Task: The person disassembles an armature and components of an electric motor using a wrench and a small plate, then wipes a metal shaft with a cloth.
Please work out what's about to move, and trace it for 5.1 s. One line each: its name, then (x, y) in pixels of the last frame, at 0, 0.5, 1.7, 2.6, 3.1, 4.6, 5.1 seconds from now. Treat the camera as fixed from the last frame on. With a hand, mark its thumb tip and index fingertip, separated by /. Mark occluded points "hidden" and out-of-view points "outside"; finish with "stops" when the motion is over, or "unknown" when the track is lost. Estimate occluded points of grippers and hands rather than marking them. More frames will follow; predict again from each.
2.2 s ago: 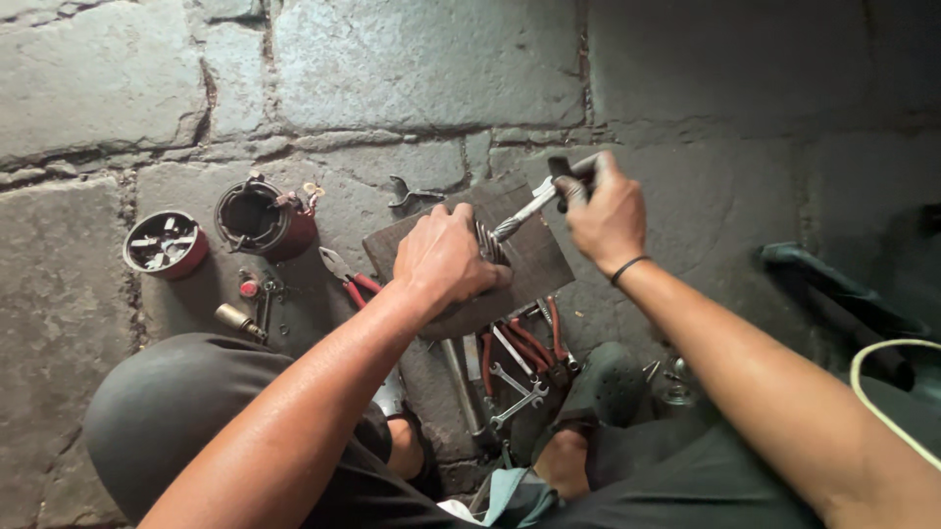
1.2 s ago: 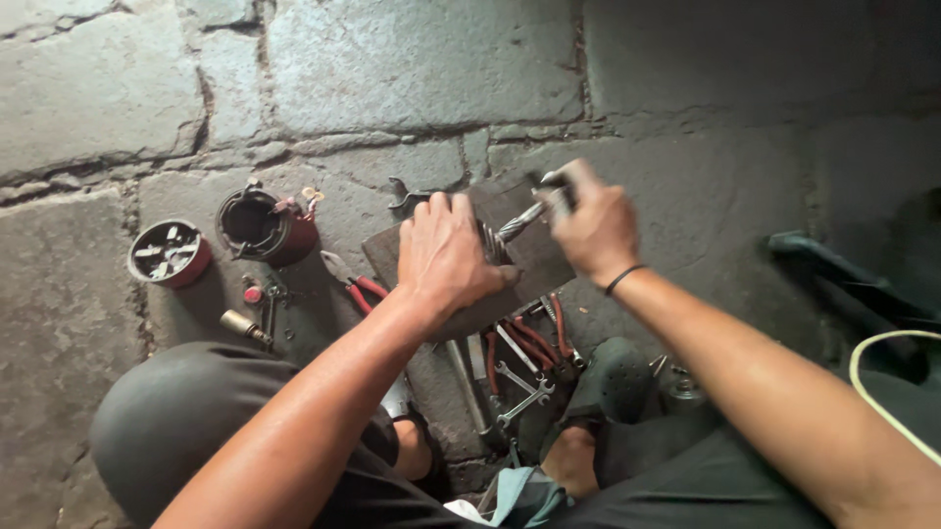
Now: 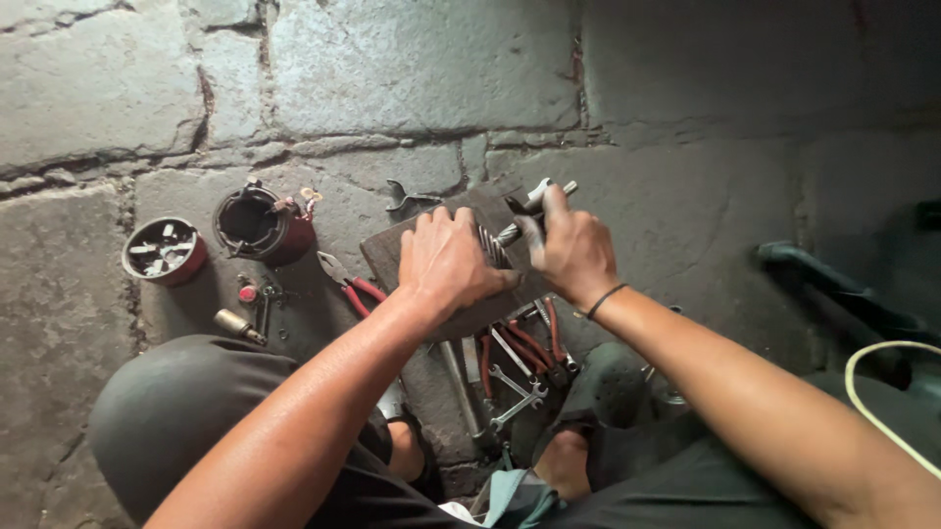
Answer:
dark folded abrasive cloth: (525, 212) (563, 180) (520, 212) (525, 214) (555, 187) (557, 184) (531, 206)
left hand: (517, 282)/(462, 228) (518, 281)/(463, 231) (515, 295)/(468, 216) (510, 288)/(471, 219) (513, 292)/(473, 215) (509, 287)/(472, 186) (513, 290)/(470, 190)
right hand: (530, 211)/(547, 198) (552, 191)/(567, 185) (524, 209)/(538, 197) (522, 206)/(541, 200) (540, 186)/(562, 186) (543, 188)/(562, 189) (529, 202)/(548, 197)

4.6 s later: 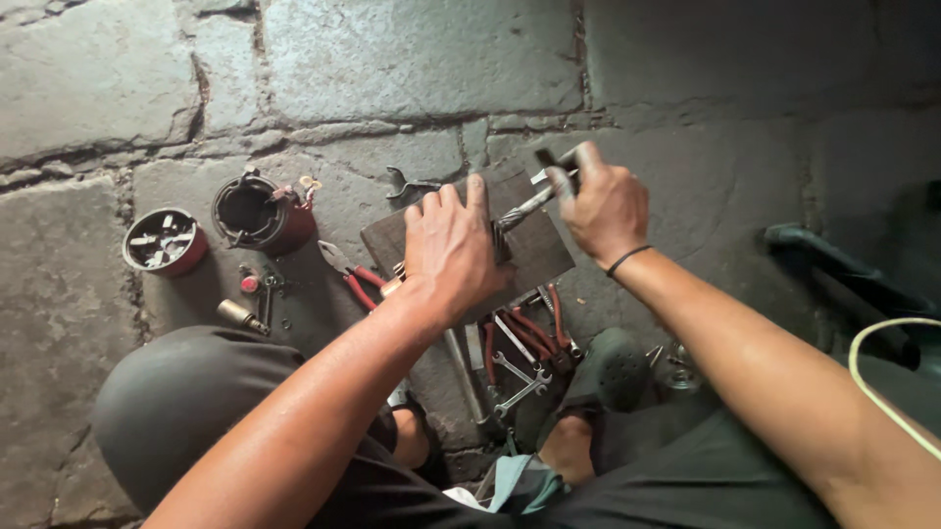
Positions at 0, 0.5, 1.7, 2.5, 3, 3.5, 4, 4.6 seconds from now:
dark folded abrasive cloth: (557, 169) (530, 192) (524, 200) (564, 174) (539, 187) (527, 195) (560, 163) (552, 167)
left hand: (508, 276)/(469, 172) (513, 279)/(467, 176) (515, 287)/(468, 224) (522, 282)/(466, 206) (520, 284)/(469, 211) (518, 289)/(471, 216) (517, 281)/(470, 208) (507, 266)/(464, 199)
right hand: (542, 174)/(562, 174) (528, 188)/(548, 183) (526, 198)/(545, 192) (550, 178)/(572, 179) (531, 188)/(555, 183) (531, 192)/(553, 186) (550, 170)/(573, 173) (541, 171)/(563, 170)

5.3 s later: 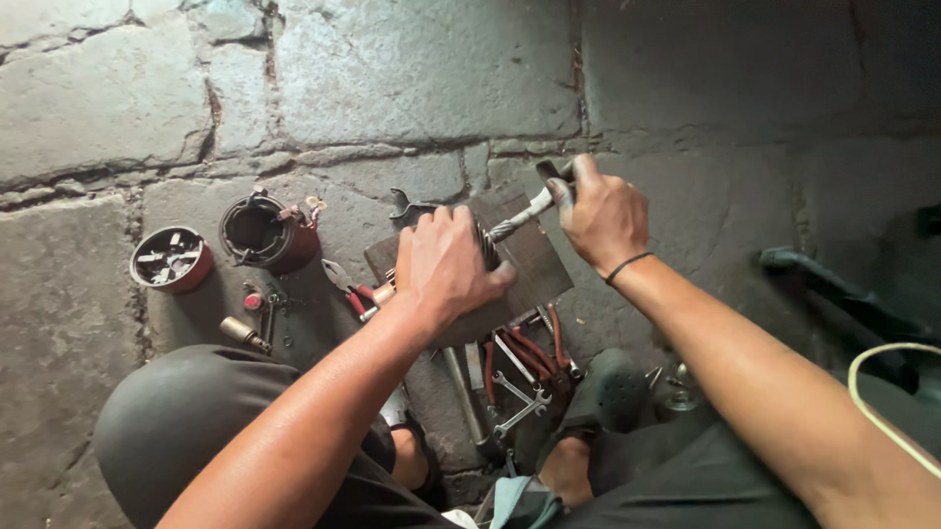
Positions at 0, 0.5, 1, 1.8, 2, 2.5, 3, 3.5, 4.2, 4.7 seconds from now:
dark folded abrasive cloth: (556, 175) (526, 205) (548, 183) (620, 195) (590, 232) (557, 273) (531, 327) (532, 324) (529, 299) (543, 328)
left hand: (510, 271)/(460, 231) (507, 277)/(463, 228) (507, 273)/(461, 226) (471, 291)/(485, 238) (469, 287)/(500, 229) (465, 300)/(512, 238) (457, 269)/(500, 236) (471, 259)/(500, 244) stops
right hand: (545, 182)/(564, 182) (531, 203)/(549, 197) (545, 191)/(564, 186) (610, 208)/(609, 197) (583, 253)/(580, 241) (540, 286)/(545, 283) (523, 303)/(514, 310) (521, 305)/(526, 304) (515, 307)/(525, 296) (526, 304)/(520, 305)

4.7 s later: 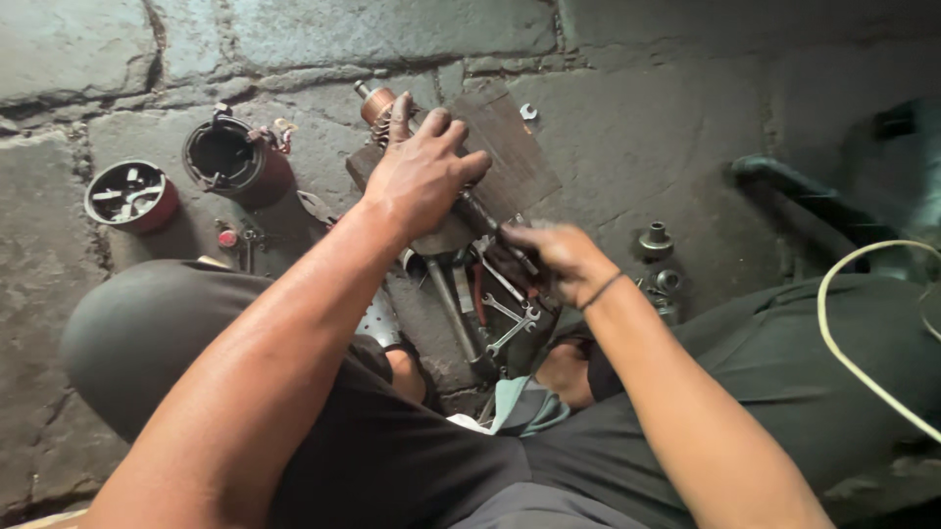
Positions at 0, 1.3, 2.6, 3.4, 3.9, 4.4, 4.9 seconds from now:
dark folded abrasive cloth: (526, 253) (531, 244) (508, 216) (507, 217) (519, 230) (537, 251) (530, 238)
right hand: (508, 229)/(502, 231) (509, 254)/(520, 243) (495, 225)/(507, 212) (497, 227)/(507, 212) (508, 234)/(519, 222) (517, 252)/(527, 239) (518, 245)/(528, 236)

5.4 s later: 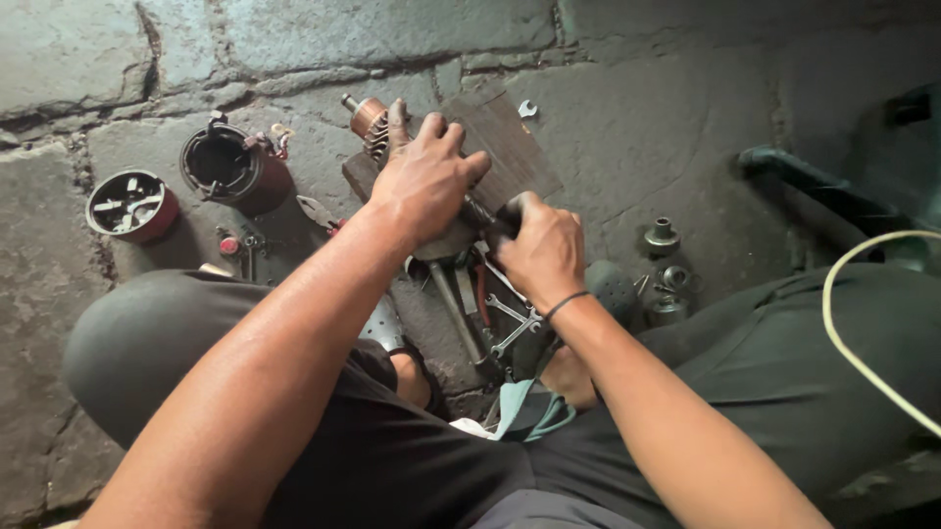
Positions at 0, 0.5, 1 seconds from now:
dark folded abrasive cloth: (504, 223) (545, 242) (561, 247)
left hand: (453, 184)/(477, 165) (445, 180)/(470, 160) (446, 218)/(478, 126)
right hand: (501, 233)/(512, 216) (525, 249)/(536, 232) (555, 224)/(550, 226)

